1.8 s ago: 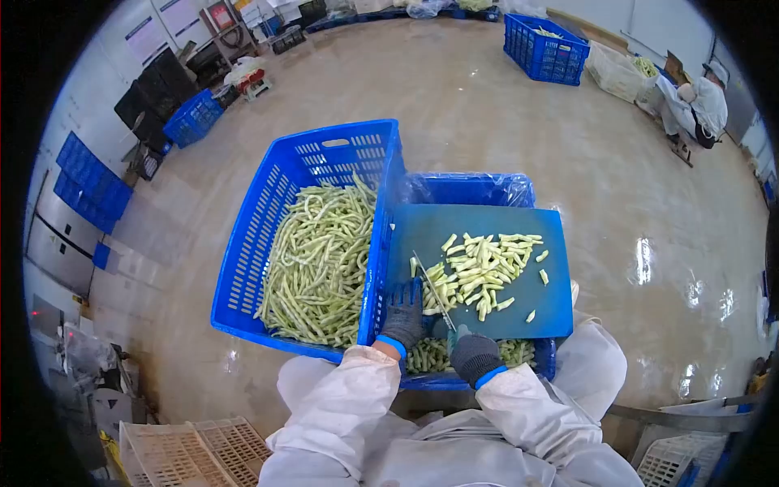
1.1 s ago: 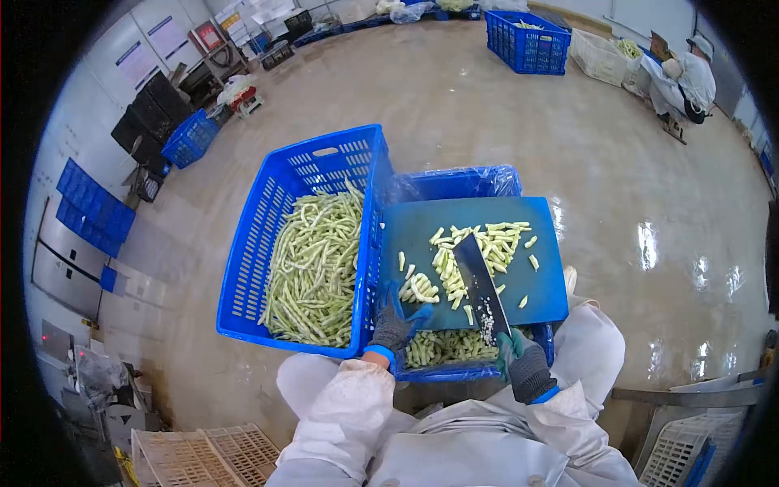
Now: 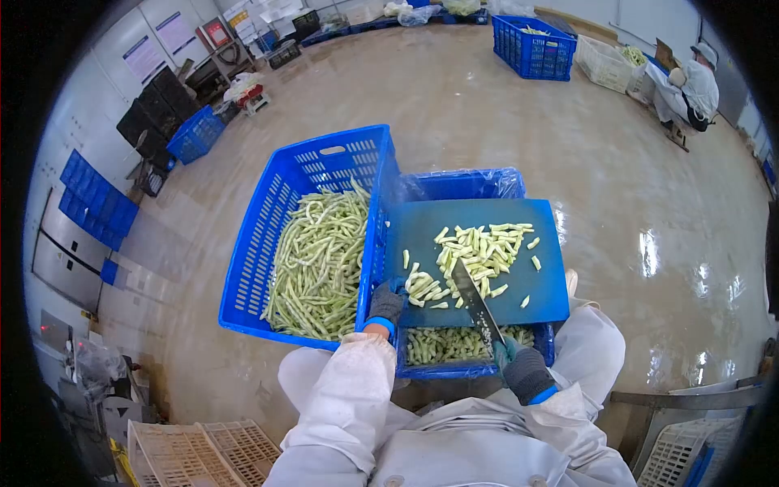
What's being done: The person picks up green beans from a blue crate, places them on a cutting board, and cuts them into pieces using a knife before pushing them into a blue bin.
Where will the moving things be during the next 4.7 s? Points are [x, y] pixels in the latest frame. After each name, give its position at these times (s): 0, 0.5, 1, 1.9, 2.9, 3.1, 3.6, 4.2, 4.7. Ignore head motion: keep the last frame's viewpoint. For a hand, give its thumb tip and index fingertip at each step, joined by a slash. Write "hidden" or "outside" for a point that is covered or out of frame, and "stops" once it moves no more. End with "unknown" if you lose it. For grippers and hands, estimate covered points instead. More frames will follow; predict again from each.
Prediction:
metal cleaver knife: [478, 307] [463, 308] [427, 297] [554, 285] [562, 263] [550, 276] [485, 340] [476, 343] [563, 268]
left hand: [406, 291]/[404, 283] [412, 291]/[405, 283] [410, 294]/[405, 283] [403, 299]/[401, 286] [477, 339]/[473, 327] [472, 354]/[464, 352] [438, 331]/[430, 308] [432, 334]/[426, 319] [457, 318]/[446, 292]
right hand: [495, 347]/[501, 349] [483, 352]/[488, 351] [449, 335]/[461, 335] [564, 325]/[560, 327] [570, 310]/[565, 311] [565, 323]/[559, 327] [509, 387]/[510, 378] [497, 379]/[501, 382] [570, 304]/[567, 305]

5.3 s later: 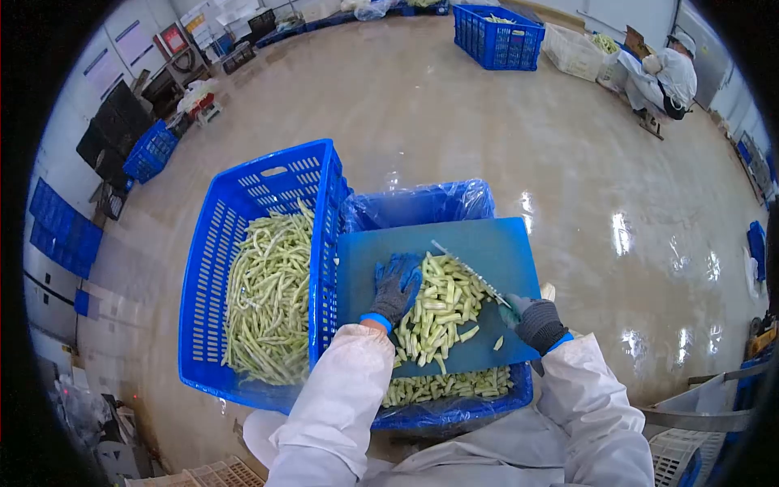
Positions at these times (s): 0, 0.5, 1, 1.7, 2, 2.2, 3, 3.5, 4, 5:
metal cleaver knife: [477, 278] [469, 380] [503, 333] [500, 311] [488, 305] [479, 298] [497, 301] [492, 301] [476, 301] [561, 275]
bunch of green beans: [439, 309] [451, 396] [462, 396] hidden hidden hidden hidden hidden hidden hidden
bunch of green beans: hidden hidden hidden hidden hidden hidden hidden [258, 348] [242, 328] [433, 268]
left hand: [417, 278]/[412, 259] [416, 391]/[415, 370] [424, 400]/[423, 379] [436, 379]/[437, 361] [292, 357]/[307, 348] [241, 332]/[230, 330] [274, 341]/[237, 348] [267, 344]/[239, 344] [251, 334]/[245, 332] [425, 292]/[416, 274]
right hand: [505, 312]/[512, 306] [510, 400]/[513, 388] [528, 381]/[526, 367] [525, 357]/[522, 354] [508, 353]/[504, 354] [502, 349]/[500, 346] [518, 346]/[516, 340] [511, 349]/[507, 347] [511, 348]/[507, 346] [561, 331]/[551, 333]

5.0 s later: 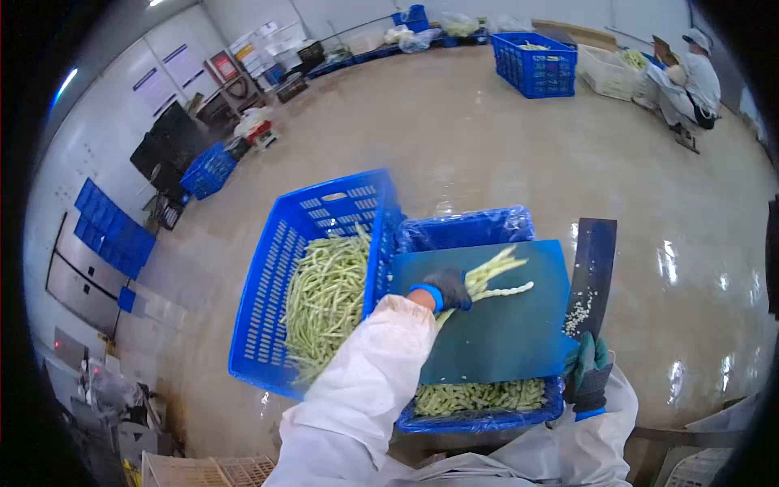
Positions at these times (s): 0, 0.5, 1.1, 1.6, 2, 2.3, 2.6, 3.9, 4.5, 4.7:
metal cleaver knife: [589, 285] [580, 283] [537, 280] [543, 286] [566, 289] [555, 298] [566, 297] [546, 279] [515, 379] [502, 372]
bunch of green beans: [475, 282] [459, 313] [459, 313] [459, 313] [459, 313] [459, 313] [459, 313] [464, 302] [459, 311] [459, 315]
left hand: [466, 302]/[459, 287] [345, 291]/[337, 268] [328, 328]/[325, 328] [291, 287]/[296, 283] [213, 353]/[219, 346] [228, 380]/[200, 359] [434, 368]/[420, 310] [461, 283]/[456, 270] [467, 286]/[459, 267] [470, 308]/[464, 280]
right hand: [588, 338]/[580, 341] [584, 334]/[575, 341] [545, 324]/[540, 325] [554, 338]/[548, 342] [571, 344]/[562, 344] [566, 344]/[561, 346] [570, 344]/[564, 349] [553, 308]/[562, 308] [539, 415]/[540, 416] [522, 414]/[526, 414]

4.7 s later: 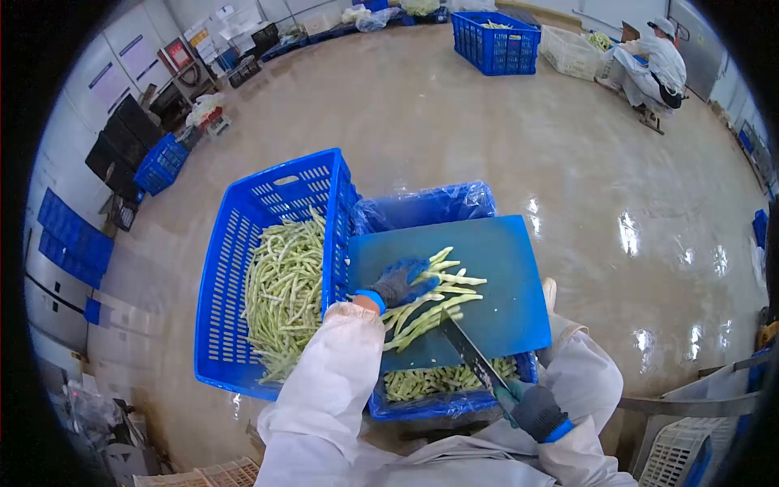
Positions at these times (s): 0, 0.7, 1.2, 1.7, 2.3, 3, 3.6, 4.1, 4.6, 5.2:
metal cleaver knife: [472, 354] [493, 275] [465, 281] [453, 270] [435, 290] [429, 277] [406, 295] [427, 317] [410, 315] [424, 316]
left hand: [434, 290]/[425, 262] [440, 321]/[427, 263] [439, 315]/[422, 266] [437, 316]/[418, 266] [428, 319]/[407, 275] [428, 330]/[399, 278] [415, 330]/[390, 289] [424, 329]/[387, 289] [408, 338]/[385, 308] [398, 351]/[374, 316]
right hand: [497, 395]/[501, 395] [499, 306]/[510, 310] [484, 320]/[490, 320] [468, 307]/[477, 306] [448, 332]/[462, 335] [448, 317]/[460, 318] [423, 337]/[438, 337] [453, 358]/[465, 356] [436, 354]/[451, 352] [449, 362]/[458, 361]

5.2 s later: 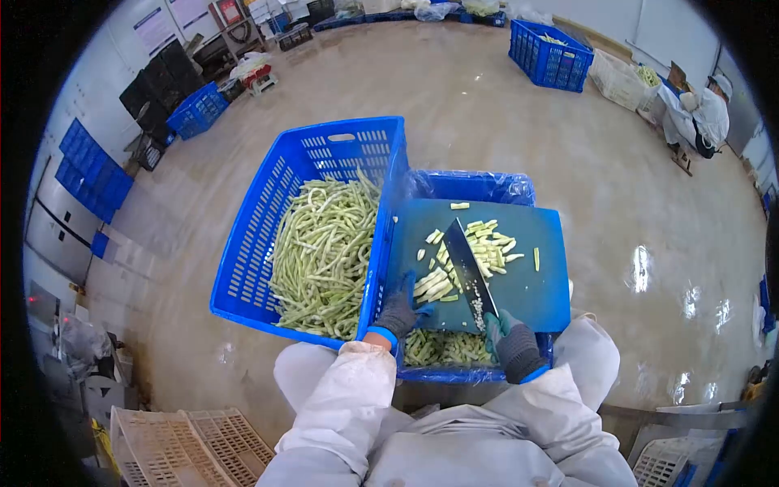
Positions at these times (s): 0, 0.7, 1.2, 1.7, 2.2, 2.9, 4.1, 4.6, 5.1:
metal cleaver knife: [470, 275] [438, 293] [458, 317] [437, 324] [464, 321] [517, 227] [510, 283] [516, 251] [515, 254]
bunch of green beans: [465, 259] [464, 258] [468, 259] [468, 259] [468, 259] [469, 259] [458, 344] hidden hidden
left hand: [432, 310]/[415, 273] [418, 299]/[416, 284] [414, 314]/[400, 294] [410, 320]/[403, 305] [416, 317]/[411, 305] [439, 231]/[428, 212] [341, 247]/[321, 226] [348, 248]/[331, 209] [343, 245]/[325, 217]
right hand: [486, 321]/[492, 324] [456, 334]/[467, 335] [478, 362]/[483, 361] [457, 364]/[468, 364] [483, 361]/[484, 365] [530, 264]/[539, 262] [540, 320]/[538, 315] [534, 282]/[532, 290] [534, 285]/[533, 293]

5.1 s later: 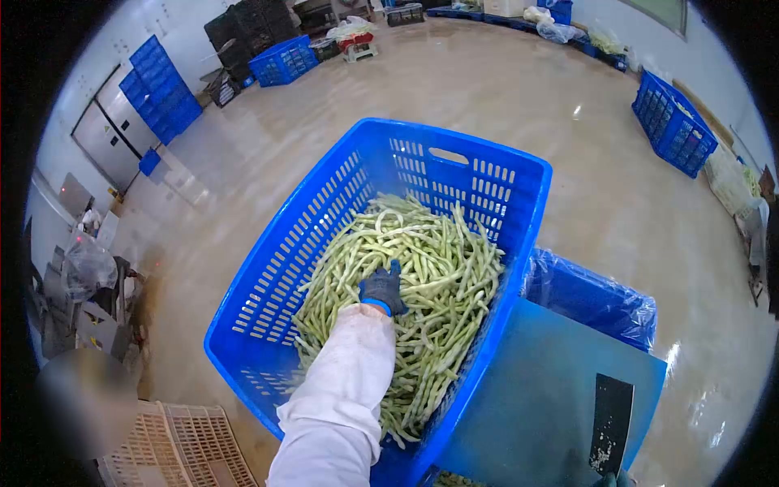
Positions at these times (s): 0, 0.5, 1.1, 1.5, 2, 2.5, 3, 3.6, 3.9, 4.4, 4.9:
metal cleaver knife: [611, 427] [610, 429] [623, 443] [649, 455] [667, 450] [660, 433] [653, 418] [636, 420] stops
bunch of green beans: [387, 275] [380, 288] [295, 291] [550, 373] [561, 402] [535, 386] [562, 402] [577, 399] [568, 404] [563, 403] [563, 397]
left hand: [405, 311]/[393, 263] [395, 320]/[387, 281] [299, 311]/[295, 260] [545, 420]/[558, 355] [547, 432]/[573, 368] [590, 437]/[626, 393] [611, 395]/[612, 353] [584, 425]/[583, 352] [564, 443]/[592, 372] [559, 438]/[591, 372] [570, 438]/[598, 387]
right hand: [610, 476]/[603, 481] [610, 478]/[604, 477] outside outside outside unknown

